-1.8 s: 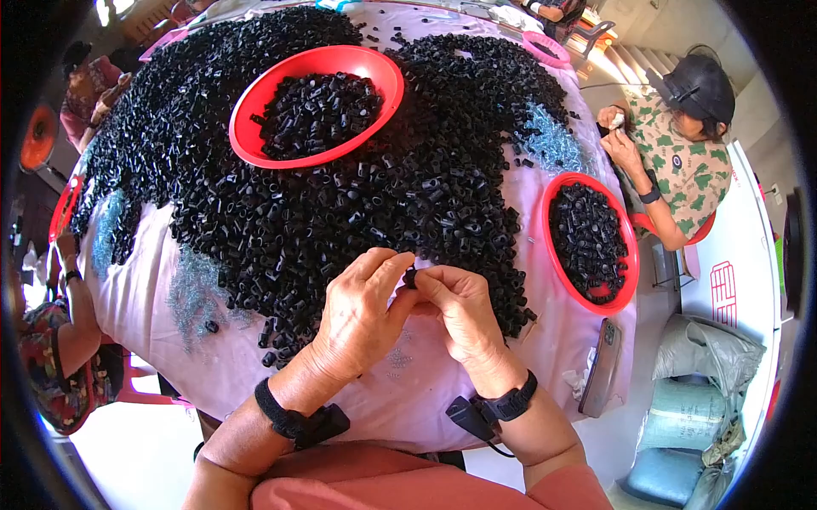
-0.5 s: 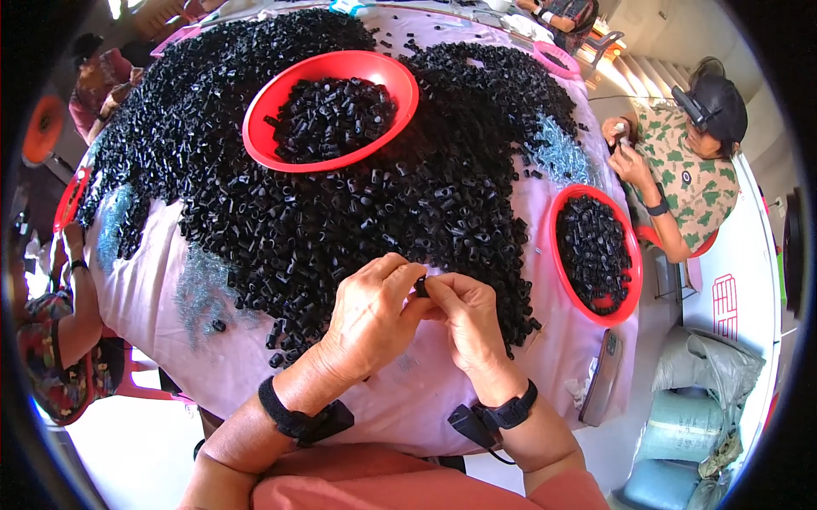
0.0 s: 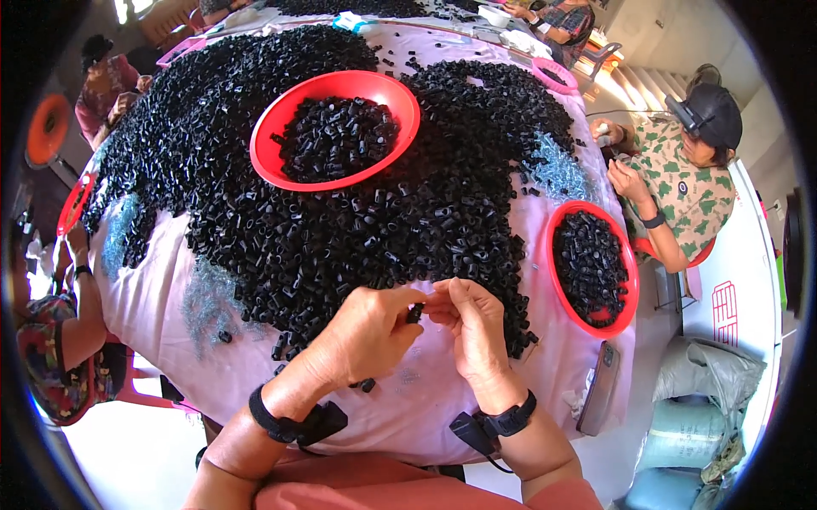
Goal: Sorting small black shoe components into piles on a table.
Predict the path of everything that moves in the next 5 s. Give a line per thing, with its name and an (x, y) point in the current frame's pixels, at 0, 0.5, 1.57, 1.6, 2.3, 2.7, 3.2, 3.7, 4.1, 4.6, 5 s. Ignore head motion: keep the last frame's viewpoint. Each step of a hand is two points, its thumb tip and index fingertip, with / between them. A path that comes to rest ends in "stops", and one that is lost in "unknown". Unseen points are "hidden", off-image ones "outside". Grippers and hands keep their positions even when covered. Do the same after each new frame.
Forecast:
left hand: (415, 330)/(425, 297) (389, 286)/(400, 264) (402, 373)/(414, 368) (402, 383)/(414, 378) (403, 355)/(400, 348) (396, 337)/(407, 334) (412, 369)/(406, 363) (391, 338)/(388, 336) (396, 310)/(397, 302) (388, 303)/(392, 295) (372, 281)/(386, 256)
right hand: (455, 279)/(436, 288) (457, 280)/(439, 283) (454, 277)/(444, 276) (454, 277)/(443, 276) (453, 277)/(442, 277) (460, 275)/(450, 274) (460, 273)/(450, 275) (458, 276)/(447, 275) (439, 288)/(433, 257) (430, 292)/(419, 269) (429, 299)/(424, 264)

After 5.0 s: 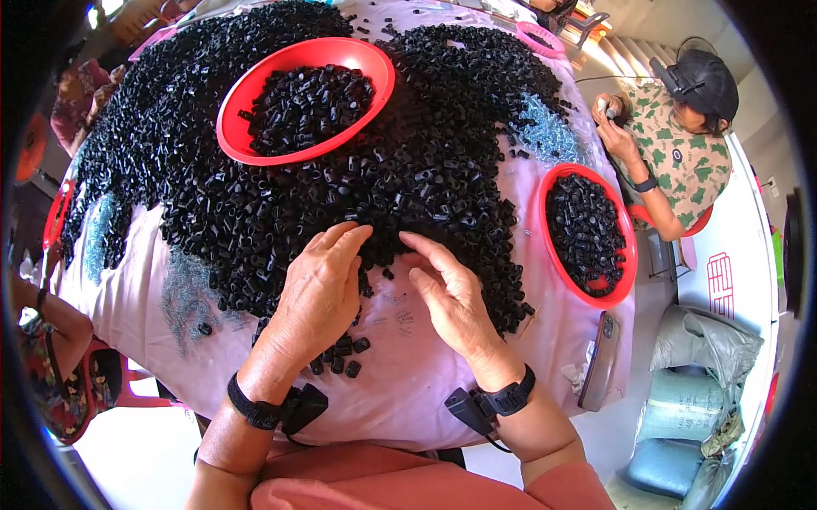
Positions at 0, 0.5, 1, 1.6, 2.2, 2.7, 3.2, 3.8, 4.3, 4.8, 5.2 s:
small black plastic shoe component: hidden hidden (381, 257) (398, 266) (419, 253) (420, 253) (415, 259) (400, 271) (400, 269) (413, 262) (409, 264)
left hand: (350, 257)/(363, 229) (353, 263)/(370, 238) (368, 271)/(376, 247) (388, 273)/(401, 252) (373, 271)/(384, 264) (377, 299)/(384, 291) (377, 299)/(381, 292) (379, 271)/(380, 262) (384, 269)/(388, 258) (393, 272)/(401, 256) (392, 270)/(399, 255)
right hand: (412, 272)/(405, 235) (412, 271)/(398, 243) (409, 274)/(393, 246) (404, 272)/(401, 250) (423, 257)/(415, 246) (424, 258)/(415, 245) (420, 261)/(412, 251) (408, 271)/(399, 263) (407, 272)/(397, 263) (415, 266)/(409, 255) (412, 268)/(406, 258)

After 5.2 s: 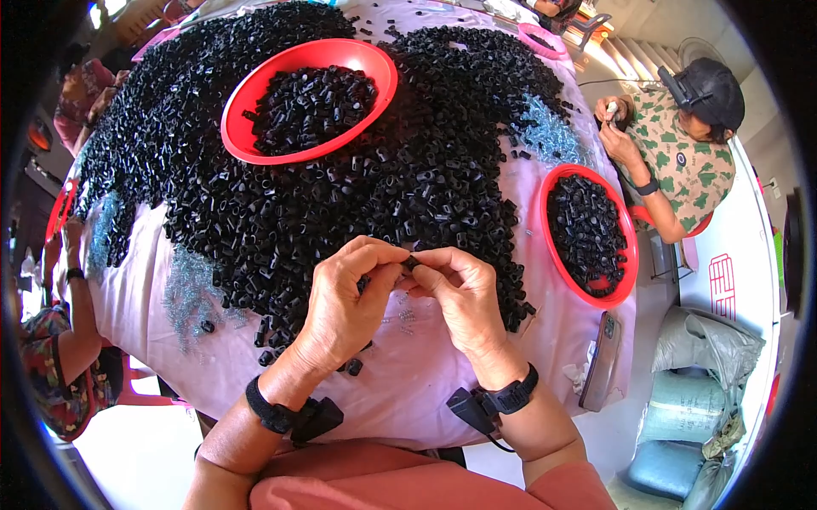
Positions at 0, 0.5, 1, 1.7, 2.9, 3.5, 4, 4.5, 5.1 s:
small black plastic shoe component: (410, 263) (421, 250) (415, 258) (406, 268) (411, 262) (408, 266) (411, 271) stops
left hand: (393, 269)/(400, 254) (373, 271)/(382, 261) (382, 287)/(384, 279) (393, 260)/(398, 248) (400, 276)/(407, 244) (406, 287)/(408, 247) (411, 287)/(418, 251) (413, 290)/(416, 247) (414, 291)/(416, 255)
right hand: (413, 268)/(407, 258) (426, 258)/(420, 246) (418, 264)/(411, 250) (410, 270)/(401, 260) (420, 265)/(411, 257) (414, 269)/(407, 259) (415, 267)/(406, 255) (418, 264)/(407, 259) (415, 269)/(407, 263)

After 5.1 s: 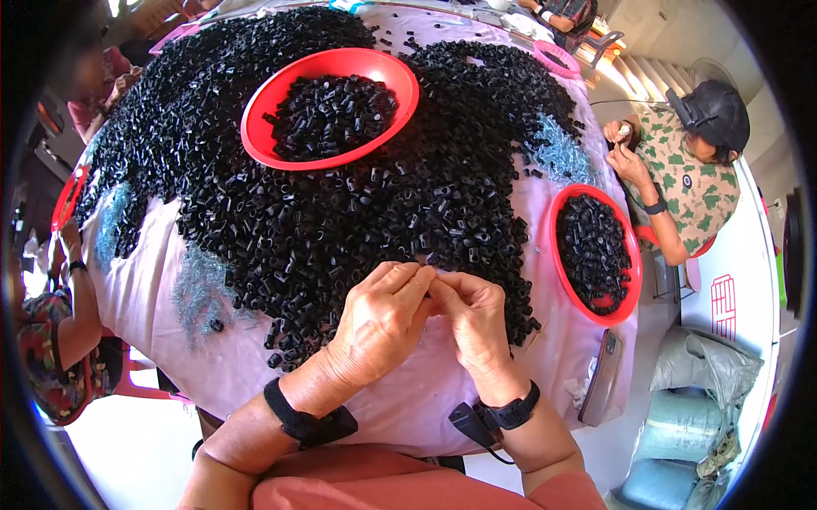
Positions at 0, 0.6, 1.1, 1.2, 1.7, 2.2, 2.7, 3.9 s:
small black plastic shoe component: (424, 285) (423, 285) (420, 282) (420, 283) (422, 287) (415, 320) hidden hidden
left hand: (427, 302)/(431, 267) (421, 296)/(424, 263) (422, 301)/(424, 264) (420, 302)/(423, 266) (419, 298)/(423, 264) (409, 325)/(419, 301) (401, 275)/(409, 256) (400, 301)/(409, 293)
right hand: (428, 281)/(421, 275) (428, 279)/(419, 289) (428, 278)/(419, 288) (429, 279)/(420, 289) (436, 276)/(422, 281) (453, 264)/(442, 259) (457, 260)/(447, 255) (424, 286)/(426, 272)

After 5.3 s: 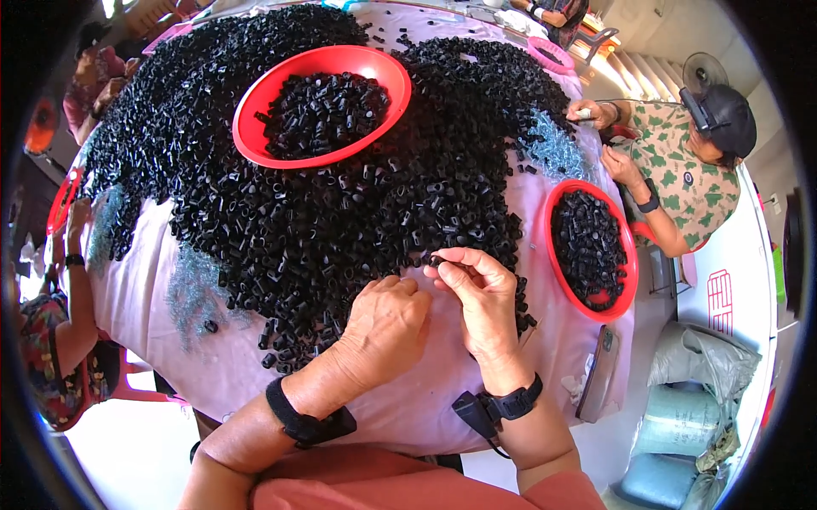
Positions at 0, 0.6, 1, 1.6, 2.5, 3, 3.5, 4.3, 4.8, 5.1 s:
small black plastic shoe component: (435, 260) (417, 273) (412, 281) (413, 276) (416, 278) (420, 273) (416, 278) (414, 278) (419, 272) (424, 267)
left hand: (422, 320)/(417, 311) (394, 271)/(398, 264) (402, 269)/(405, 265) (400, 269)/(400, 266) (401, 275)/(404, 268) (406, 273)/(408, 266) (402, 271)/(403, 267) (399, 271)/(399, 268) (401, 273)/(404, 265) (395, 272)/(406, 256)
right hand: (441, 265)/(439, 251) (422, 277)/(420, 264) (411, 285)/(413, 265) (413, 285)/(415, 259) (413, 287)/(414, 267) (415, 286)/(418, 259) (410, 289)/(413, 262) (412, 289)/(411, 265) (415, 286)/(417, 259) (423, 277)/(422, 256)

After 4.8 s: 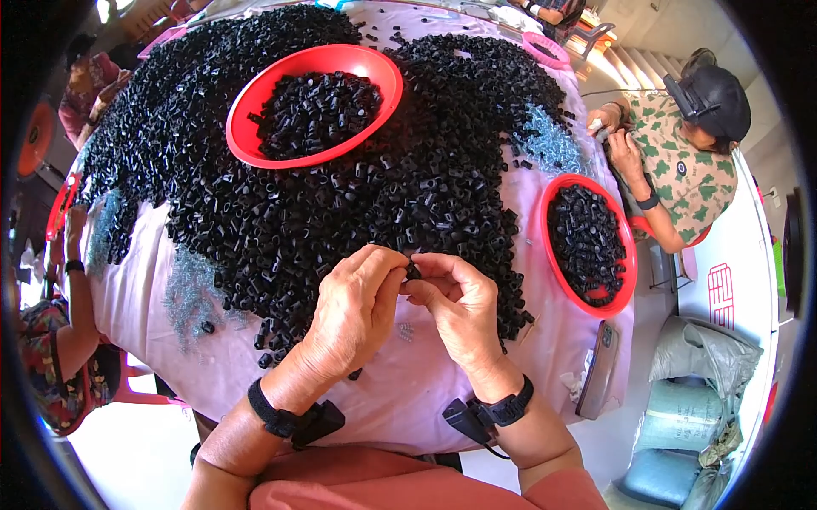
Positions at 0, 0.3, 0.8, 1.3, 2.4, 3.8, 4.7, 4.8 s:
left hand: (395, 272)/(397, 264) (389, 271)/(399, 254) (380, 290)/(387, 282) (381, 281)/(385, 264) (409, 297)/(411, 262) (411, 297)/(413, 270) (406, 296)/(406, 267) (404, 297)/(406, 269)
right hand: (409, 285)/(411, 257) (418, 276)/(416, 255) (427, 268)/(422, 251) (422, 273)/(417, 256) (412, 282)/(411, 262) stops

